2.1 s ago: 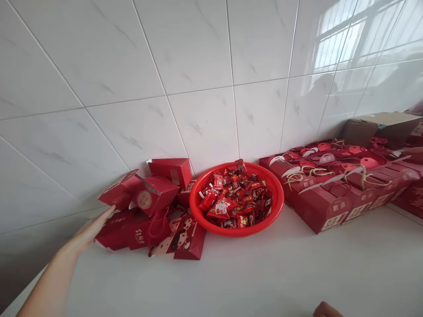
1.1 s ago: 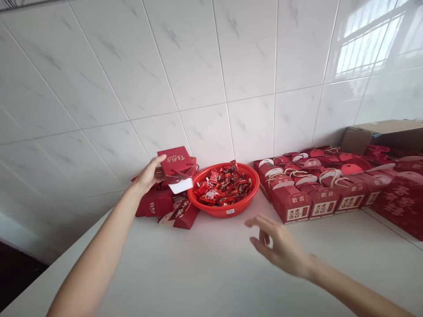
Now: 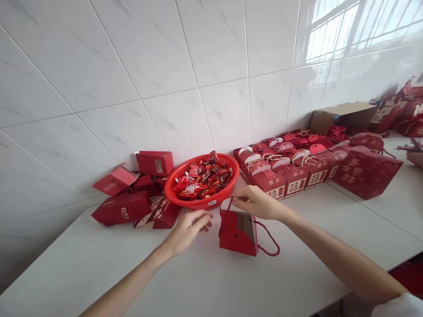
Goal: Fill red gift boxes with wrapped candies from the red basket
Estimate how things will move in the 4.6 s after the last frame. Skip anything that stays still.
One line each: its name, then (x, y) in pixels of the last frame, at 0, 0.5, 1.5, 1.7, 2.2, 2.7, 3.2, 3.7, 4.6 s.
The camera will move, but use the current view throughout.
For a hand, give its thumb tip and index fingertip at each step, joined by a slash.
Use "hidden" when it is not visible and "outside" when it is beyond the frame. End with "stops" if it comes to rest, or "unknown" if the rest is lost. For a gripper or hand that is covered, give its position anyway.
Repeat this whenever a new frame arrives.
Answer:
red gift box with cord handles: (239, 232) (234, 233) (226, 231) (227, 231) (232, 233) (229, 229) (226, 224) stops
left hand: (213, 216)/(214, 221) (201, 210)/(212, 207) (204, 225)/(205, 234) (212, 211)/(208, 227) (219, 225)/(216, 224) (218, 248)/(217, 207) (212, 233)/(211, 217) (208, 195)/(212, 188) (204, 171)/(210, 169)
right hand: (235, 202)/(249, 202) (226, 203)/(243, 201) (221, 202)/(221, 203) (214, 211)/(204, 211) (229, 231)/(219, 211) (236, 245)/(224, 214) (223, 221)/(217, 206) (205, 169)/(209, 171) (205, 172)/(208, 174)

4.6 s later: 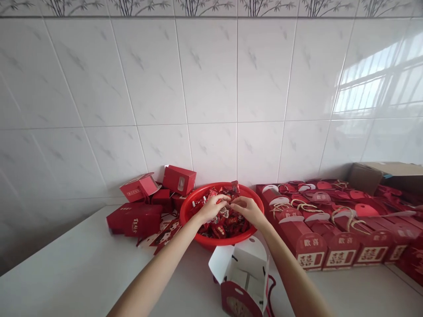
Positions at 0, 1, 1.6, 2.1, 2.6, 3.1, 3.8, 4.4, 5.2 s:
left hand: (226, 201)/(233, 201) (227, 210)/(233, 206) unknown
right hand: (229, 204)/(230, 206) (245, 190)/(246, 193) (248, 188)/(250, 191) (247, 190)/(248, 192) (248, 189)/(247, 192) (240, 193)/(241, 194) (247, 189)/(249, 193) (249, 189)/(250, 192) (249, 196)/(254, 205)

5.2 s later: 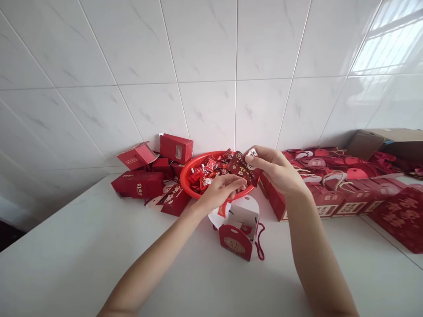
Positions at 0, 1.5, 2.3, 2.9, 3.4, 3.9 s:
red gift box with cord handles: (239, 230) (238, 238) (251, 250) (247, 240) (238, 231) (240, 230)
handful of red wrapped candies: (243, 166) (238, 234) hidden hidden hidden hidden
left hand: (247, 180)/(245, 188) (226, 250)/(228, 216) (253, 263)/(253, 233) (250, 243)/(244, 231) (239, 233)/(234, 227) (230, 207)/(237, 187)
right hand: (245, 157)/(249, 167) (254, 235)/(246, 224) (257, 226)/(256, 217) (264, 227)/(271, 226) unknown

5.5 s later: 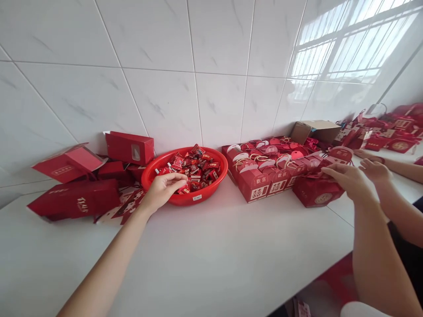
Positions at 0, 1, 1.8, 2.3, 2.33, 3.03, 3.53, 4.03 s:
red gift box with cord handles: (319, 187) (306, 189) stops
red gift box with cord handles: (93, 200) (93, 200) (93, 200) (100, 185) (100, 185) (184, 209) (192, 222) (207, 251)
left hand: (190, 182)/(188, 181) (188, 185)/(189, 185) (116, 192)/(87, 184) (109, 191)/(108, 195) (106, 190)/(106, 193) (160, 210)/(164, 218) (173, 220)/(187, 230) unknown
right hand: (322, 169)/(324, 172) (300, 168)/(306, 173) (234, 193)/(234, 199) (229, 199)/(230, 205) (228, 199)/(229, 205) (204, 193)/(195, 203) (208, 231)/(186, 217) (208, 241)/(202, 223)

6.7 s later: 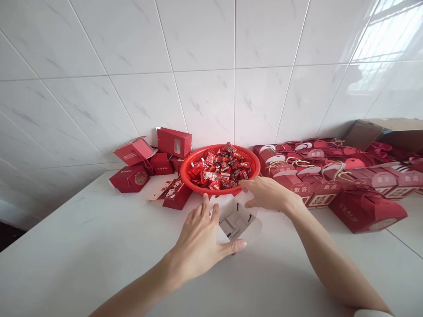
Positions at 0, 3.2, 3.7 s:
left hand: (244, 239)/(224, 203) (196, 147)/(198, 159) (226, 160)/(225, 159)
right hand: (247, 204)/(246, 195) (234, 150)/(237, 150) (237, 153)/(239, 151)

